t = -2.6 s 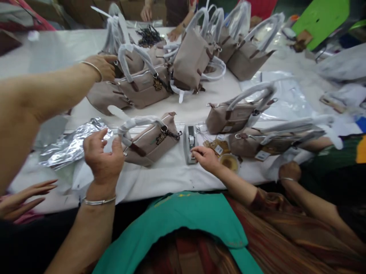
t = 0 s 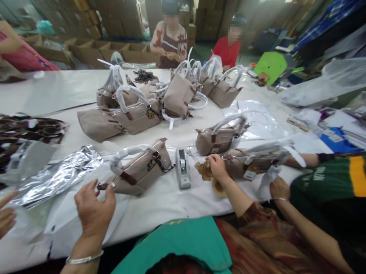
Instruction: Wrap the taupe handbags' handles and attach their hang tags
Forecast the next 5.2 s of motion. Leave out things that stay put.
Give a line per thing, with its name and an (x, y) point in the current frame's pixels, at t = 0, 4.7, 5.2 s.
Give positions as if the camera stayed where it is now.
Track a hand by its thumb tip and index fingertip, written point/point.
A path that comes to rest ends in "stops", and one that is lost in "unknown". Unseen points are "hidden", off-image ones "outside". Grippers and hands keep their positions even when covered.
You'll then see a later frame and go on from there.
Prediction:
taupe handbag with wrapped handles and charm: (140, 170) (128, 188) (131, 183)
left hand: (111, 186)/(94, 178) (106, 197)/(105, 192) unknown

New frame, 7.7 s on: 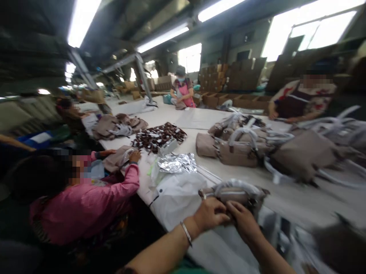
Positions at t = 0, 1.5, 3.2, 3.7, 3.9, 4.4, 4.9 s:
taupe handbag with wrapped handles and charm: (237, 202) (234, 196) (234, 200) (235, 195) (234, 194) (228, 199) (227, 201)
brown paper hang tag: hidden (229, 216) hidden (230, 215) (230, 215) (226, 213) (211, 200)
left hand: (230, 221)/(229, 216) (225, 202)/(223, 207) (227, 208)/(227, 213) (226, 203)/(227, 208) (227, 204)/(228, 208) (205, 200)/(199, 191) (209, 183)/(205, 180)

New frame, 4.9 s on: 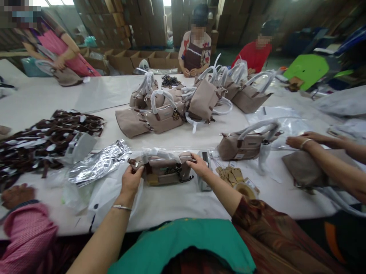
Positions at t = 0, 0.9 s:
left hand: (144, 167)/(141, 166) (175, 170)/(175, 170)
right hand: (188, 162)/(187, 153) (182, 174)/(184, 174)

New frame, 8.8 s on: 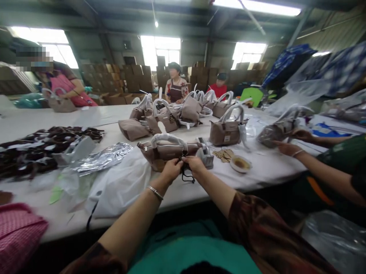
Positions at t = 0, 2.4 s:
taupe handbag with wrapped handles and charm: (169, 154) (177, 158)
right hand: (180, 156)/(181, 158) (203, 173)/(201, 166)

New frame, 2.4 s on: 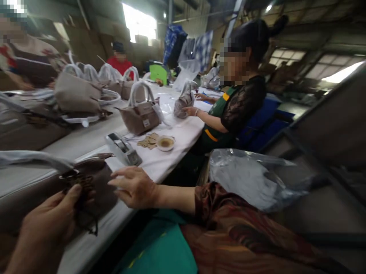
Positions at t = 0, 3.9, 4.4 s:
taupe handbag with wrapped handles and charm: (57, 196) (2, 234) (2, 240)
white wrapping paper sheet: hidden (117, 217) (86, 229)
left hand: (85, 188)/(83, 186) (62, 202)/(64, 208) (69, 205)/(76, 207)
right hand: (116, 191)/(110, 183) (107, 195)/(107, 193) (74, 195)/(77, 193)

